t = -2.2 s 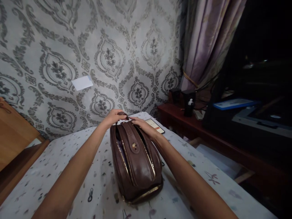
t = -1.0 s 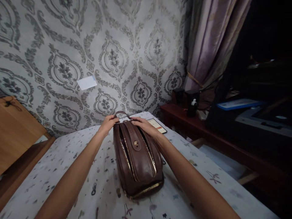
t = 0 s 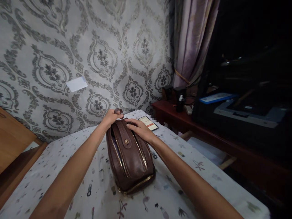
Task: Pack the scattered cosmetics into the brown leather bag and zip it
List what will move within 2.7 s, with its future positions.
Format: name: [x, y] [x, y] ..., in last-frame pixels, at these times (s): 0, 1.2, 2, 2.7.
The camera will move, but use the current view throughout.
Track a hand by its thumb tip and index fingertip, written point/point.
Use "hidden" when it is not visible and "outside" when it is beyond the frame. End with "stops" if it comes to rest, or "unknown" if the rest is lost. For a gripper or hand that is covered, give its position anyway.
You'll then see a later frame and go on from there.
left hand: [123, 116]/[119, 117] [110, 120]/[106, 124] [115, 120]/[116, 119] [125, 118]/[121, 121]
right hand: [127, 125]/[123, 121] [129, 135]/[129, 125] [130, 136]/[129, 126] [132, 139]/[130, 128]

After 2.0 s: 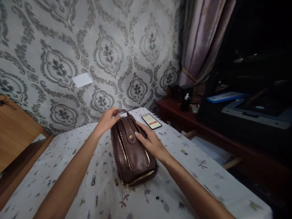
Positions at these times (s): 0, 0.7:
left hand: [120, 116]/[121, 115] [130, 114]/[126, 117]

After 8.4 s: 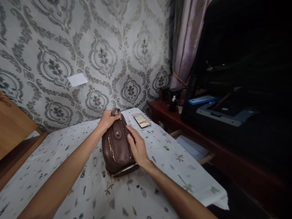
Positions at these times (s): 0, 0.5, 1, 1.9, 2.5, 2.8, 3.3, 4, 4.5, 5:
left hand: [121, 116]/[118, 118] [123, 120]/[120, 122] [106, 122]/[106, 122] [107, 124]/[108, 128] [110, 147]/[106, 128] [113, 154]/[107, 131] [111, 131]/[109, 124] [117, 137]/[111, 124] [107, 126]/[106, 130] [106, 130]/[104, 136]
right hand: [129, 134]/[125, 126] [128, 134]/[124, 126] [124, 142]/[125, 129] [125, 140]/[125, 129] [123, 130]/[121, 123] [122, 131]/[120, 123] [120, 118]/[121, 123] [120, 120]/[121, 127] [120, 131]/[121, 128] [121, 130]/[120, 128]

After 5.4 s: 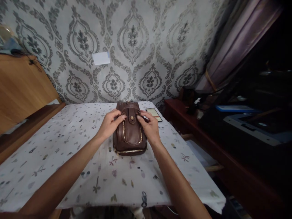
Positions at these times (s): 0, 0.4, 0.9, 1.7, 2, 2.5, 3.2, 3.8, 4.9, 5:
left hand: [125, 115]/[121, 121] [124, 115]/[123, 121] [125, 115]/[125, 120] [125, 115]/[124, 117] [123, 116]/[124, 118] [124, 120]/[124, 121] [124, 121]/[124, 123] [126, 121]/[125, 122] [140, 119]/[138, 122] [140, 119]/[138, 122]
right hand: [137, 116]/[137, 115] [138, 113]/[136, 115] [139, 114]/[138, 118] [135, 134]/[147, 119] [130, 140]/[148, 123] [130, 140]/[148, 124] [142, 122]/[140, 120] [140, 123]/[139, 122] [141, 130]/[145, 118] [141, 130]/[145, 118]

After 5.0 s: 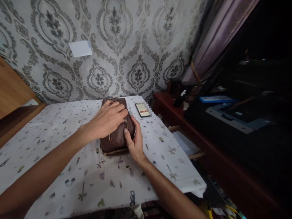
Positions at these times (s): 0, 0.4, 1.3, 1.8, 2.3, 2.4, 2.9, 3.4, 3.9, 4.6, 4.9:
left hand: [124, 117]/[122, 121] [123, 114]/[121, 117] [121, 131]/[122, 117] [119, 130]/[119, 117] [122, 119]/[120, 122] [123, 118]/[120, 124] [122, 127]/[122, 135] [107, 120]/[108, 119] [104, 121]/[105, 125] [106, 132]/[103, 137] [106, 130]/[112, 124]
right hand: [126, 129]/[130, 116] [116, 137]/[129, 115] [127, 130]/[127, 114] [126, 131]/[128, 114] [119, 139]/[130, 111] [119, 138]/[129, 112] [119, 138]/[128, 112] [117, 139]/[129, 113] [116, 139]/[127, 113] [115, 139]/[127, 114] [119, 137]/[127, 113]

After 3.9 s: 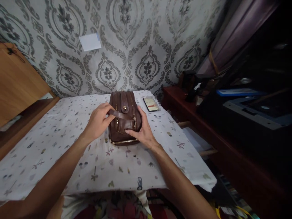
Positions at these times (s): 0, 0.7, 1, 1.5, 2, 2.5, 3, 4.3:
left hand: [114, 112]/[115, 116] [116, 122]/[113, 127] [116, 121]/[122, 115] [134, 117]/[132, 120] [135, 120]/[133, 125] [133, 126]/[132, 131] [128, 133]/[136, 138] [117, 135]/[118, 137]
right hand: [125, 130]/[136, 105] [125, 130]/[136, 106] [128, 128]/[136, 105] [140, 118]/[134, 109] [140, 118]/[133, 110] [140, 118]/[132, 110] [140, 119]/[132, 109] [135, 121]/[133, 110]

